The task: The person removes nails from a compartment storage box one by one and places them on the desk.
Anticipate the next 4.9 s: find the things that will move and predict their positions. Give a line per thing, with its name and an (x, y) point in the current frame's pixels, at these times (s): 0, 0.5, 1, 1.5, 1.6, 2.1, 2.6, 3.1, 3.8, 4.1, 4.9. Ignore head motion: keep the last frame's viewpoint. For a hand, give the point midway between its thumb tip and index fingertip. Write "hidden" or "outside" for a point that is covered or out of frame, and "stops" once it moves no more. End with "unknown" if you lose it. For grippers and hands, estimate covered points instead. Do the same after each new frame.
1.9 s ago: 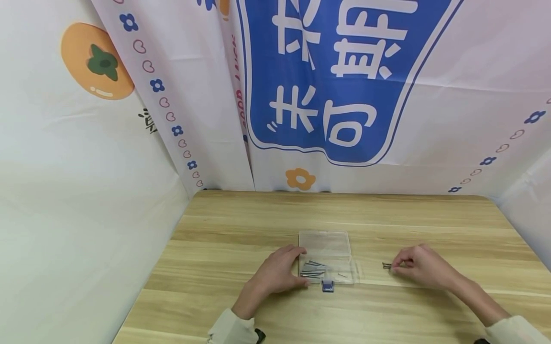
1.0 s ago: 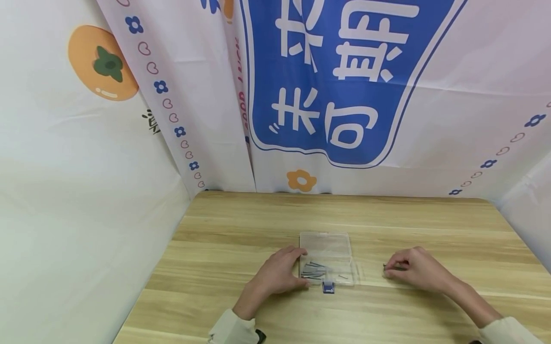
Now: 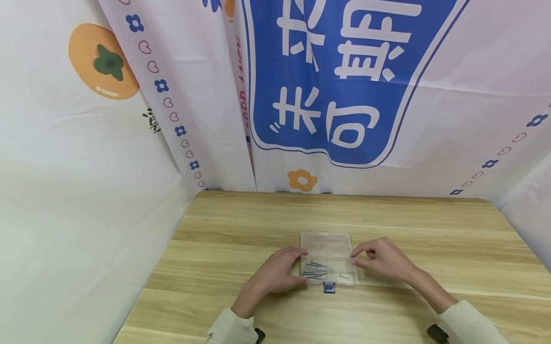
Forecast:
long steel nail: hidden hidden hidden hidden hidden (318, 264) (318, 264) (321, 265) (325, 259) (332, 256) (348, 256)
right hand: (342, 260) (331, 262) (323, 262) (316, 263) (316, 263) (316, 263) (316, 263) (315, 264) (319, 260) (327, 256) (343, 255)

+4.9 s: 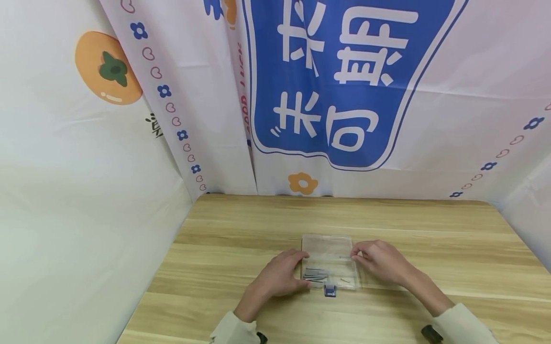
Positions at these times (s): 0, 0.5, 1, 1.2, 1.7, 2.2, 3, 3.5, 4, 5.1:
long steel nail: (349, 258) (364, 259) (379, 262) (384, 263) (394, 266) (395, 267) hidden hidden hidden (397, 266)
right hand: (344, 258) (358, 260) (372, 262) (377, 263) (387, 266) (388, 266) (367, 261) (343, 261) (335, 261) (320, 264)

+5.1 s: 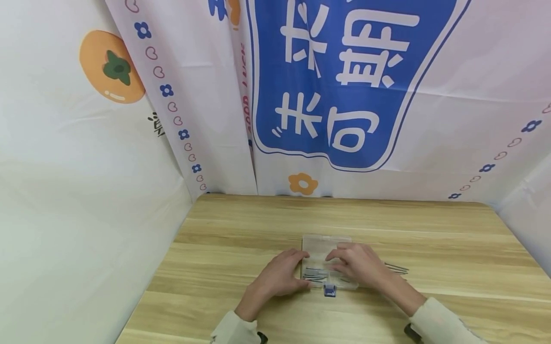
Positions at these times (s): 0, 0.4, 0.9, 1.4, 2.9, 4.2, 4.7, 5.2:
right hand: (320, 264) (319, 267) (313, 267) (310, 267) stops

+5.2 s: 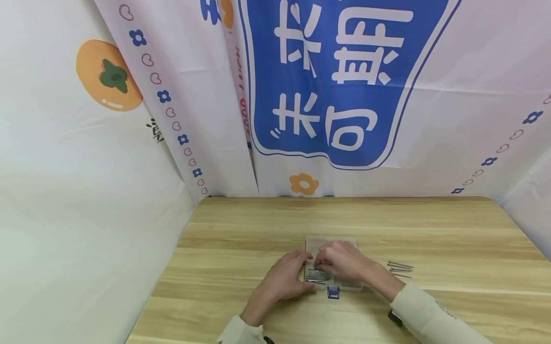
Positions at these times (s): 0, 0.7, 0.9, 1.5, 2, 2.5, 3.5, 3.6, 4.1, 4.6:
long steel nail: hidden hidden (320, 269) (321, 264) (340, 259) (352, 259) (380, 260) (383, 260) (400, 263) (400, 264)
right hand: (310, 267) (310, 268) (310, 268) (313, 264) (330, 259) (343, 258) (370, 260) (374, 260) (389, 264) (396, 267)

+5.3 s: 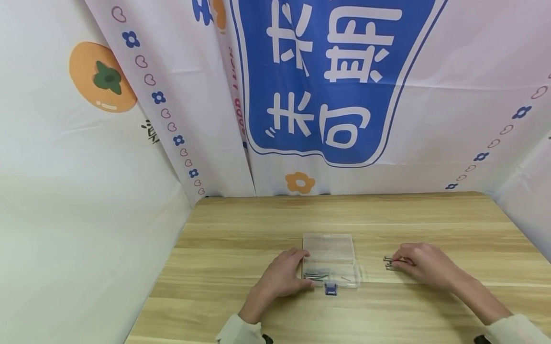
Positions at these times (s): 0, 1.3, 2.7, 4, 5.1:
right hand: (383, 263) (351, 258) (328, 263) (317, 266) (311, 266)

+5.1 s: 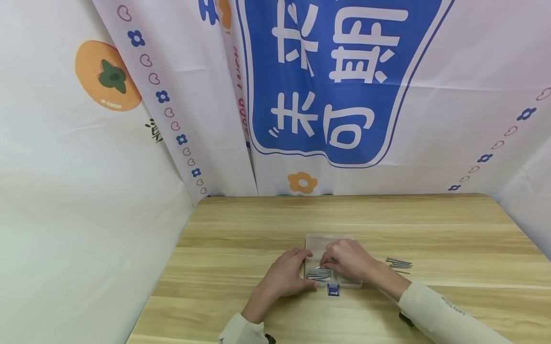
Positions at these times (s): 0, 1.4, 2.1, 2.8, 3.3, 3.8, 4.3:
long steel nail: (322, 268) (340, 261) (355, 259) (375, 258) (387, 260) (397, 260) (398, 260)
right hand: (314, 266) (333, 258) (350, 257) (370, 259) (382, 260) (394, 264) (396, 268)

